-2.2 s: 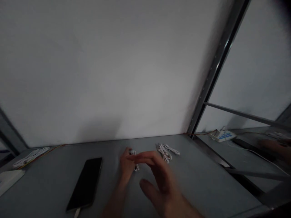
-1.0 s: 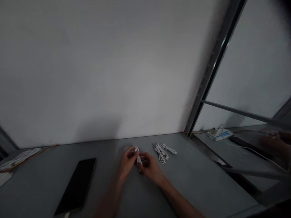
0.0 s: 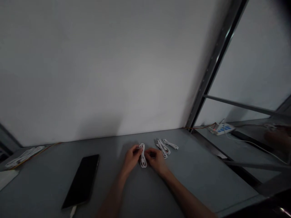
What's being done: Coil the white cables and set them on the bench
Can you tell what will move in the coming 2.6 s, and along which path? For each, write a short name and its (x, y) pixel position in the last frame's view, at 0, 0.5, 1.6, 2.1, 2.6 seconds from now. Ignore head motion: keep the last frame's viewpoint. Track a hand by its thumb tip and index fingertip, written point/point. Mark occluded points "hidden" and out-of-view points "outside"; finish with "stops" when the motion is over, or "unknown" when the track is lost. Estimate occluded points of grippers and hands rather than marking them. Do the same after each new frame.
left hand: (144, 148)/(143, 149) (144, 151)/(143, 151) (144, 149)/(142, 149) (144, 151)/(140, 149) (145, 155)/(145, 155)

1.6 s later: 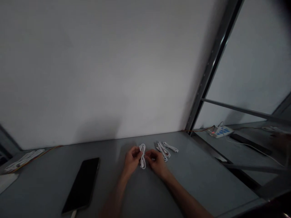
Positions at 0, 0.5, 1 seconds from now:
left hand: (145, 151)/(143, 151) (144, 153)/(141, 151) (146, 157)/(146, 157)

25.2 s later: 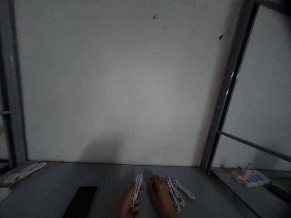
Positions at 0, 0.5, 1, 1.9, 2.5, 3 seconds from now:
coiled white cable: (136, 191) (148, 194) (149, 203) (147, 195) (149, 198) (144, 199)
left hand: (137, 177)/(144, 189) (149, 192)/(153, 203) (153, 201)/(148, 204) (153, 206)/(151, 201) (149, 195)/(152, 195) (140, 191)/(143, 185)
right hand: (154, 183)/(149, 181) (146, 192)/(143, 202) (148, 194)/(149, 200) (155, 198)/(150, 196) (151, 193)/(151, 204) (151, 197)/(152, 202)

